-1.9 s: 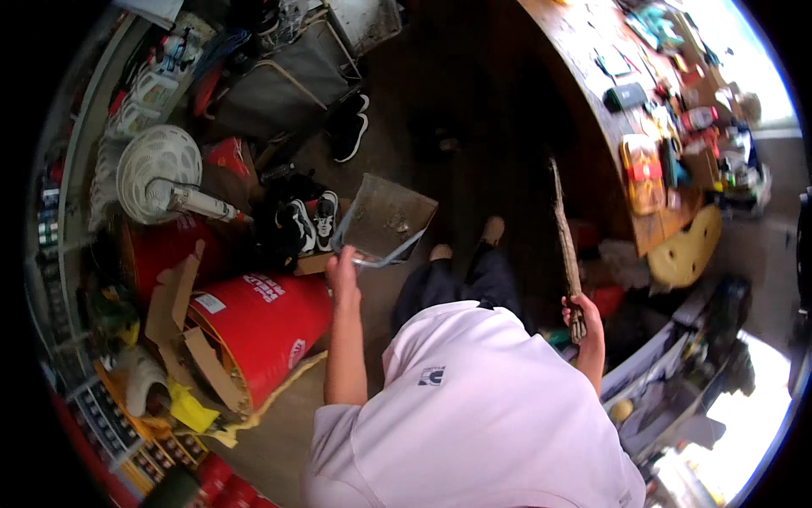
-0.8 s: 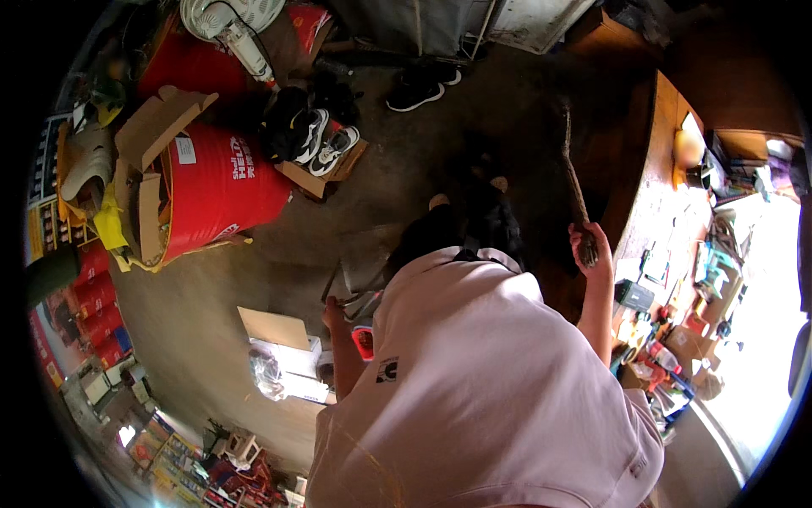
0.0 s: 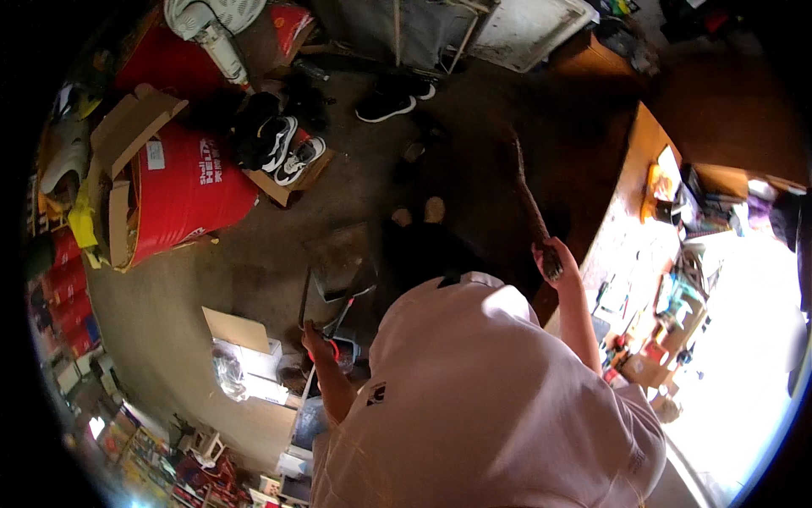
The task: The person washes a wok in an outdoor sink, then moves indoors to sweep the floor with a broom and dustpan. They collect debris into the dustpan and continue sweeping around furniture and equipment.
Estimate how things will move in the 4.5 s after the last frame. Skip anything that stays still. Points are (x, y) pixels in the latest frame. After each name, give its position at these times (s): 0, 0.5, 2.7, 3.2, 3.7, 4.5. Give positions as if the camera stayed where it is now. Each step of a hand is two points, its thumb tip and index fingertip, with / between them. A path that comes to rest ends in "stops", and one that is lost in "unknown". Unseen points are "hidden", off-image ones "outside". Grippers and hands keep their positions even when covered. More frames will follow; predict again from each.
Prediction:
metal dustpan with long loop handle: (340, 267) (357, 263) (300, 255) (329, 239) (338, 233) (393, 195)
straw broom: (527, 197) (539, 168) (436, 267) (479, 309) (411, 290) (431, 210)
left hand: (307, 318)/(314, 320) (324, 316)/(327, 318) (244, 290)/(245, 299) (260, 272)/(260, 280) (281, 248)/(280, 256) (381, 216)/(376, 201)
right hand: (546, 238)/(539, 241) (555, 208)/(550, 212) (427, 289)/(438, 289) (466, 312)/(460, 317) (403, 298)/(410, 299) (403, 238)/(407, 231)

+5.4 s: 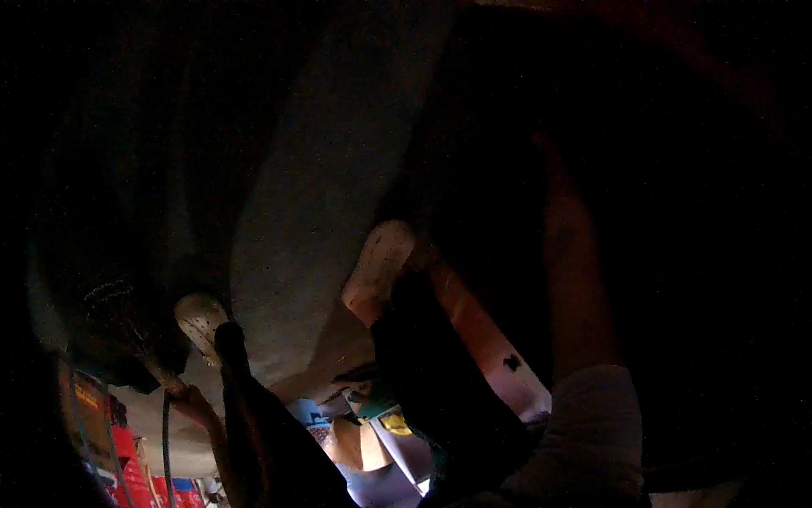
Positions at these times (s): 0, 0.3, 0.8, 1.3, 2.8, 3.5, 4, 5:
metal dustpan with long loop handle: (112, 356) (112, 356) (112, 356) (112, 356) (112, 356) (123, 357) (142, 345) (193, 463)
straw broom: (140, 343) (155, 346) (167, 359) (206, 410) outside (386, 428) (293, 462) (298, 486)
left hand: (198, 374)/(178, 368) (214, 389)/(192, 383) (231, 406)/(207, 400) outside/(261, 507) outside unknown
right hand: (533, 117)/(532, 116) (534, 133)/(536, 130) (530, 134)/(535, 129) (450, 228)/(454, 222) outside (385, 439)/(386, 425) (301, 500)/(300, 486) (289, 504)/(289, 498)

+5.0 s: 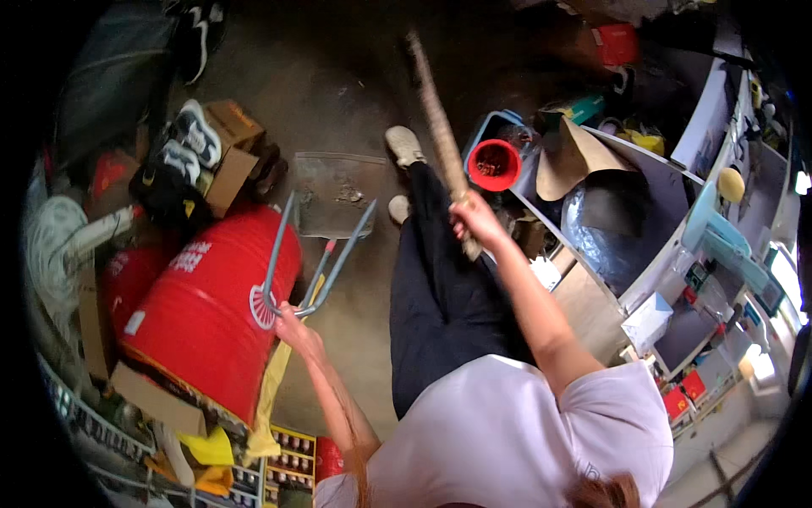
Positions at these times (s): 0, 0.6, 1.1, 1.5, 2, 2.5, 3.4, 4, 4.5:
metal dustpan with long loop handle: (334, 203) (342, 221) (325, 236) (325, 264) (331, 287) (334, 302) (363, 335) (350, 350) (347, 347)
straw broom: (438, 127) (410, 97) (382, 135) (382, 147) (381, 227) (311, 246) (393, 239) (390, 337) (384, 348)
left hand: (278, 303)/(287, 307) (323, 304)/(333, 309) (315, 333)/(323, 340) (313, 355)/(318, 362) (328, 381)/(328, 385) (331, 394)/(329, 397) (354, 425)/(353, 428) (347, 400)/(350, 401) (343, 392)/(347, 393)
right hand: (447, 210)/(450, 203) (441, 156)/(450, 149) (448, 213)/(452, 194) (389, 174)/(401, 162) (427, 278)/(431, 253) (374, 271)/(365, 252) (411, 272)/(418, 256) (424, 375)/(428, 360) (412, 380)/(415, 366)

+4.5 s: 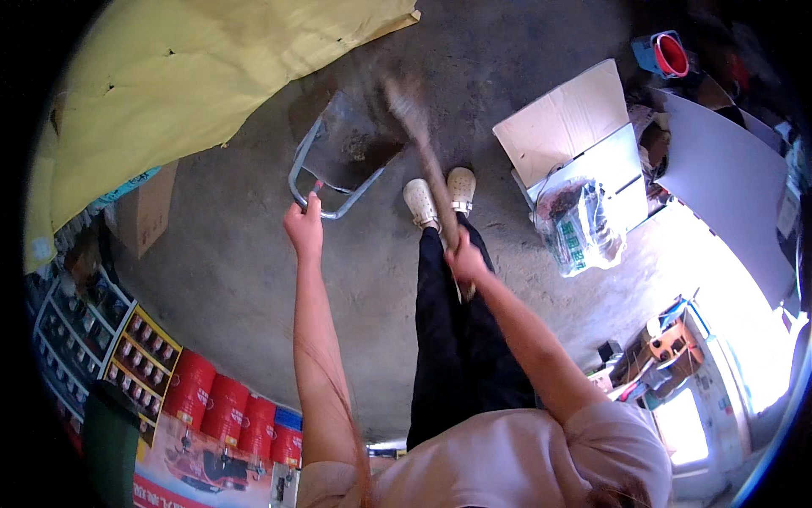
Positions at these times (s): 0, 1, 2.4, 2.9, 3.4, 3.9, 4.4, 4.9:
metal dustpan with long loop handle: (348, 146) (352, 157) (318, 170) (306, 224) (303, 283) (292, 292) (291, 304) (310, 315)
straw broom: (429, 165) (493, 153) (436, 177) (424, 120) (349, 149) (341, 261) (327, 274) (276, 266)
left hand: (310, 195)/(310, 210) (310, 202)/(309, 211) (330, 195)/(325, 206) (309, 275)/(316, 280) (303, 316)/(313, 317) (313, 303)/(322, 304) (304, 301)/(315, 302) (324, 312)/(332, 309)
right hand: (446, 250)/(461, 228) (468, 235)/(468, 231) (448, 259)/(458, 252) (436, 194)/(441, 198) (413, 227)/(419, 214) (410, 304)/(411, 284) (368, 290)/(375, 283) (296, 264)/(302, 257)

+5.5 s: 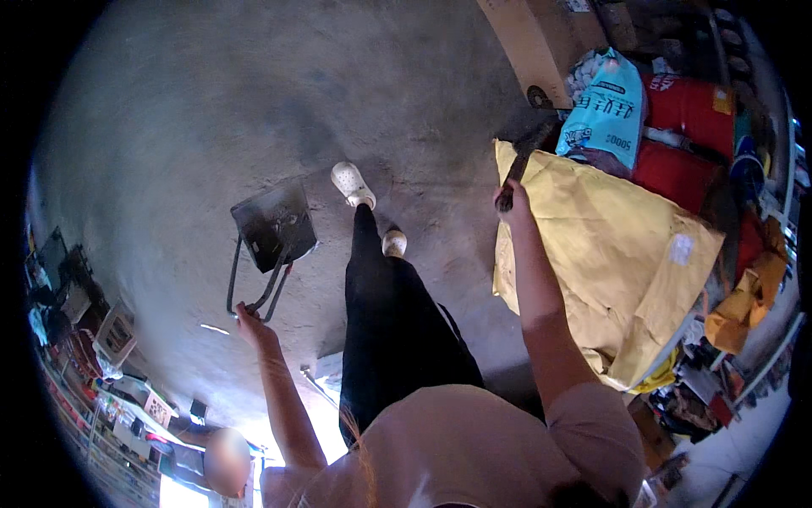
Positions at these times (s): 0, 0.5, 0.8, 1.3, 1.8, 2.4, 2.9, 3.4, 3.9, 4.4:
metal dustpan with long loop handle: (273, 231) (265, 187) (268, 138) (287, 70) (281, 56) (281, 79) (277, 75) (272, 84) (270, 90) (270, 99)
straw broom: (520, 163) (333, 110) (437, 29) outside outside outside (351, 54) (471, 22) (349, 127) (396, 47)
left hand: (239, 300)/(248, 305) (221, 276)/(230, 279) (222, 244)/(232, 249) (235, 154)/(244, 163) (235, 137)/(246, 145) (260, 141)/(272, 148) (264, 126)/(272, 138) (256, 127)/(262, 142) (258, 120)/(262, 137) (251, 135)/(257, 151)
right hand: (509, 179)/(508, 186) (323, 184)/(330, 175) (427, 88)/(433, 88) (418, 41)/(426, 37) (399, 27)/(406, 23) outside (445, 87)/(430, 60) (469, 82)/(472, 79) (402, 206)/(406, 173) (407, 112)/(417, 94)

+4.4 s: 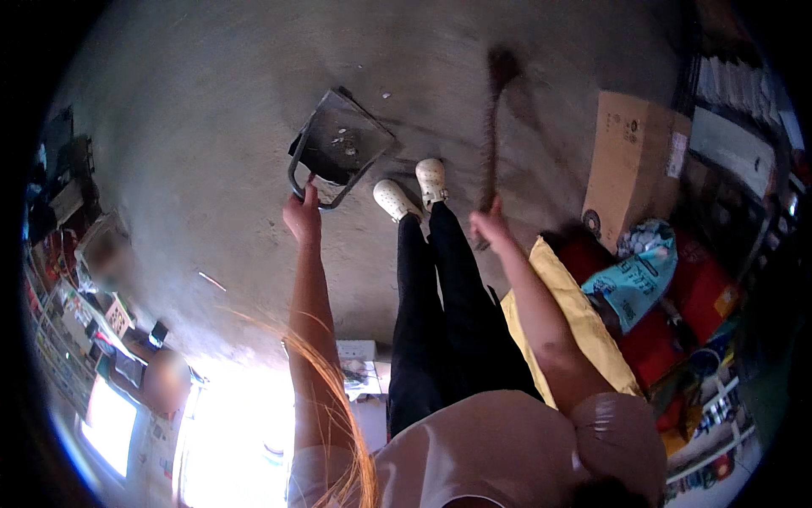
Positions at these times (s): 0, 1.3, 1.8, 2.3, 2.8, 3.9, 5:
metal dustpan with long loop handle: (340, 142) (290, 178) (251, 205) (229, 243) (212, 324) (227, 335) (185, 363)
straw broom: (491, 140) (380, 173) (319, 58) (270, 227) (188, 253) (213, 328) (132, 337)
thin orange and white wrapper: (212, 281) (212, 281) (212, 281) (212, 281) (212, 281) (236, 337) hidden
left hand: (310, 182)/(311, 197) (302, 188)/(311, 203) (251, 214)/(267, 221) (231, 241)/(244, 243) (230, 341)/(236, 337) (236, 345)/(243, 341) (200, 378)/(198, 373)
right hand: (471, 223)/(486, 200) (475, 250)/(470, 210) (355, 111)/(365, 83) (336, 315)/(335, 273) (232, 287)/(230, 267) (204, 332)/(199, 316) (120, 333)/(120, 324)

